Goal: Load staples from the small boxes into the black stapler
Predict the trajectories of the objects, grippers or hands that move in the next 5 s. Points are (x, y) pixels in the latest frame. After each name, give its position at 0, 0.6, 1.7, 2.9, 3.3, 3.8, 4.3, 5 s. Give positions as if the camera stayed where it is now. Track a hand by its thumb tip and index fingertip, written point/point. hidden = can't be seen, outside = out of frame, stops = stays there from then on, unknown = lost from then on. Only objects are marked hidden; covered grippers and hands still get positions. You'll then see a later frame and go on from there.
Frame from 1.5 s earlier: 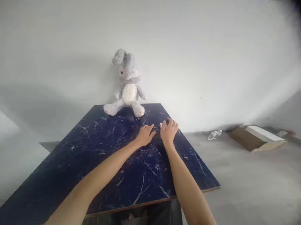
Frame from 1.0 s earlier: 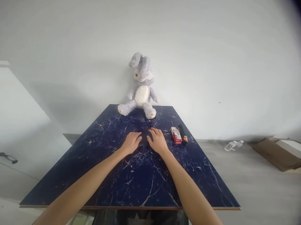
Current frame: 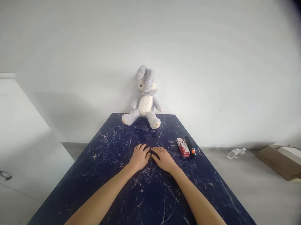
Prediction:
black stapler with orange end: (190, 146) (190, 146) (190, 146) (136, 152) (115, 146) (121, 144) (120, 145) (122, 146)
larger red and white stapler box: (183, 148) (183, 148) (183, 148) (126, 152) (108, 144) (109, 146) (109, 146) (107, 149)
left hand: (149, 153)/(150, 148) (149, 153)/(150, 148) (150, 152)/(150, 148) (126, 149)/(128, 147) (110, 143)/(113, 139) (113, 148)/(111, 139) (112, 147)/(110, 141) (108, 144)/(108, 142)
right hand: (153, 155)/(150, 149) (154, 156)/(151, 151) (170, 142)/(166, 138) (137, 144)/(139, 147) (120, 139)/(121, 143) (129, 143)/(125, 140) (131, 142)/(128, 139) (136, 142)/(132, 142)

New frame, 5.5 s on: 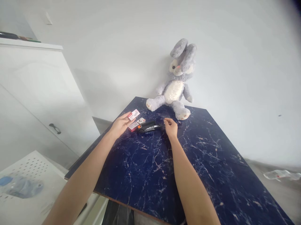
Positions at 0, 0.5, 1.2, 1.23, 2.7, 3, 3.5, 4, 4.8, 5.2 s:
small red and white staple box: (134, 115) (140, 119) (141, 121) (141, 121) (143, 121) (133, 115) (121, 124) (121, 124) (121, 117) (129, 123)
left hand: (130, 119)/(132, 113) (136, 121)/(137, 117) (139, 122)/(139, 120) (139, 122)/(139, 120) (140, 123)/(141, 118) (130, 117)/(131, 115) (139, 130)/(140, 120) (137, 131)/(140, 123) (124, 118)/(125, 116) (130, 120)/(132, 121)
right hand: (165, 121)/(163, 119) (160, 120)/(160, 118) (150, 117)/(149, 117) (150, 117)/(149, 117) (147, 118)/(146, 116) (154, 116)/(155, 114) (157, 129)/(156, 122) (153, 129)/(154, 120) (151, 130)/(149, 129) (151, 130)/(150, 128)

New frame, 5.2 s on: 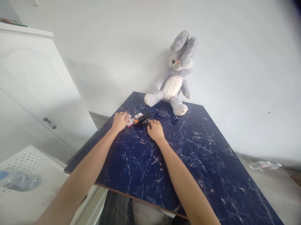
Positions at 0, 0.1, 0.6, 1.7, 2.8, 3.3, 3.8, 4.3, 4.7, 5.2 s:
black stapler with orange end: (142, 119) (142, 119) (142, 119) (142, 119) (142, 119) (142, 119) (142, 119) (142, 119) (142, 121) (167, 136)
larger red and white stapler box: (135, 119) (135, 119) (135, 119) (135, 119) (135, 119) (135, 119) (135, 119) (135, 119) (137, 117) (179, 131)
left hand: (129, 115)/(130, 116) (127, 113)/(129, 113) (139, 119)/(141, 117) (166, 137)/(167, 134) (165, 137)/(167, 134) (165, 137)/(167, 134) (165, 137)/(167, 134) (153, 128)/(155, 127) (134, 112)/(136, 113) (165, 128)/(169, 130)
right hand: (150, 125)/(148, 123) (150, 126)/(148, 124) (166, 143)/(164, 136) unknown

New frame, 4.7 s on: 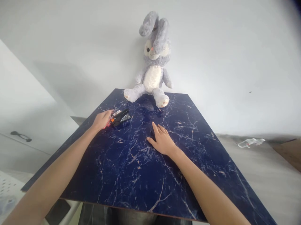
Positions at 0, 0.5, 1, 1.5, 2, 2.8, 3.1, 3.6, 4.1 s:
black stapler with orange end: (121, 119) (143, 132) (138, 140) (139, 143) (133, 146) stops
small red and white staple box: (98, 124) (98, 124) (98, 124) (131, 125) (141, 132) (141, 134) (136, 129) stops
larger red and white stapler box: (114, 116) (152, 125) (148, 130) (139, 139) stops
left hand: (110, 111)/(113, 111) (142, 124)/(147, 124) (129, 130)/(131, 127) (129, 134)/(128, 126) (136, 140)/(137, 128) (136, 134)/(137, 130) (129, 127)/(131, 125) (132, 128)/(133, 125) (132, 129)/(134, 127)
right hand: (148, 137)/(153, 121) (148, 139)/(152, 120) (142, 142)/(140, 137) (146, 137)/(145, 129) (149, 140)/(150, 125) (145, 140)/(148, 128) (147, 138)/(148, 130) (149, 136)/(147, 134) (151, 136)/(151, 137)

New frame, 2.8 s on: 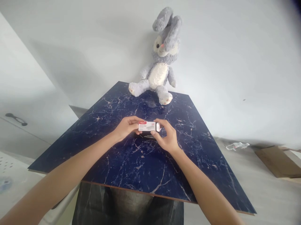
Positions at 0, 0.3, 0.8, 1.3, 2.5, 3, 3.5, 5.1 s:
small red and white staple box: (147, 126) (142, 121) (144, 122) (144, 122) (142, 120) (145, 121) (145, 121) (149, 124)
left hand: (143, 126)/(144, 122) (137, 118)/(138, 117) (140, 120)/(140, 117) (139, 121)/(140, 119) (138, 120)/(139, 117) (139, 119)/(141, 117) (140, 120)/(142, 117) (142, 122)/(144, 120)
right hand: (152, 132)/(155, 121) (153, 130)/(154, 123) (155, 128)/(153, 127) (157, 129)/(157, 129) (165, 121)/(163, 121) (163, 122)/(159, 120) (162, 123)/(158, 122) (158, 124)/(156, 127)

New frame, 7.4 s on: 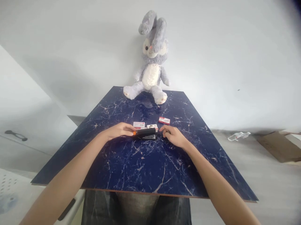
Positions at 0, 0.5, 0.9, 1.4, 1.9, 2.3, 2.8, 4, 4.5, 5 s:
right hand: (168, 135)/(160, 132) (170, 138)/(160, 131) (165, 134)/(162, 128) (158, 136)/(154, 131) (172, 134)/(167, 131) (163, 134)/(161, 130) (162, 136)/(158, 133) (161, 134)/(158, 129) (161, 136)/(157, 131) (160, 137)/(156, 131)

